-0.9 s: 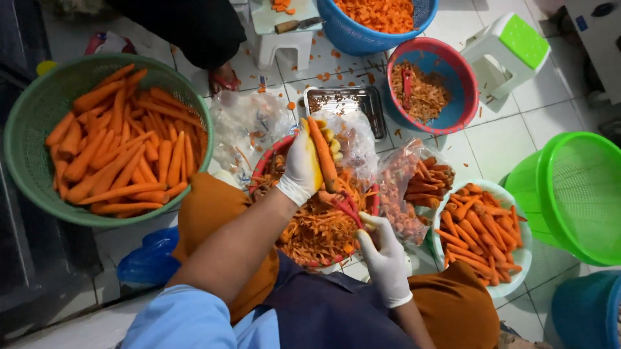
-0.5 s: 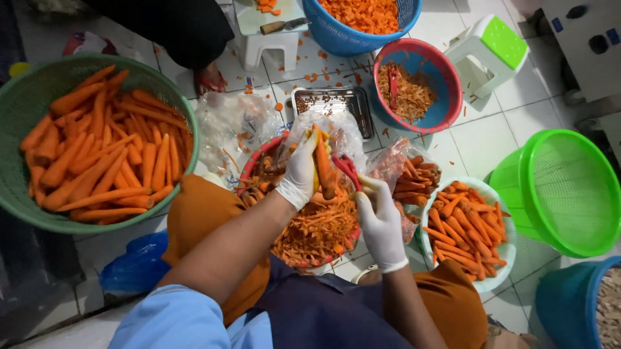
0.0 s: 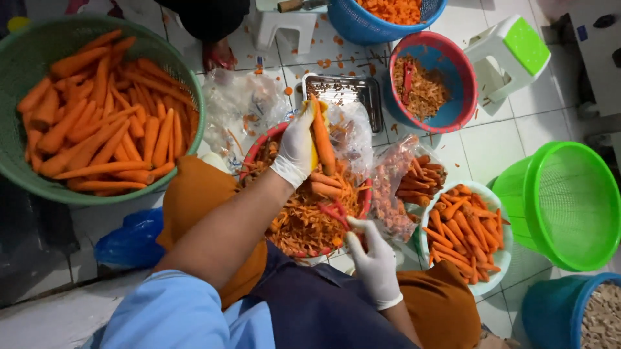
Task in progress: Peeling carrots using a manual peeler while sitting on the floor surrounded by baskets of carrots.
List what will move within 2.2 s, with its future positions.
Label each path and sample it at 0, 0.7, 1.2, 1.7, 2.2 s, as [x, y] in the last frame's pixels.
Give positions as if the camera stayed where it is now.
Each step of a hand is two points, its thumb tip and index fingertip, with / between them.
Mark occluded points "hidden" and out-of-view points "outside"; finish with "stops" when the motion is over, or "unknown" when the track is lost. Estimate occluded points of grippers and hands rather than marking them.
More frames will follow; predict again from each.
orange carrot: [322, 138] [320, 144] [320, 146] [329, 144] [343, 155]
red peeler: [337, 213] [340, 214] [342, 192] [348, 196] [359, 166]
left hand: [312, 105]/[324, 108] [311, 106]/[323, 111] [318, 106]/[327, 103] [321, 106]/[328, 109] [346, 121]/[345, 124]
right hand: [350, 236]/[351, 220] [348, 233]/[350, 218] [345, 209]/[347, 196] [357, 220]/[362, 201] [361, 191]/[366, 174]

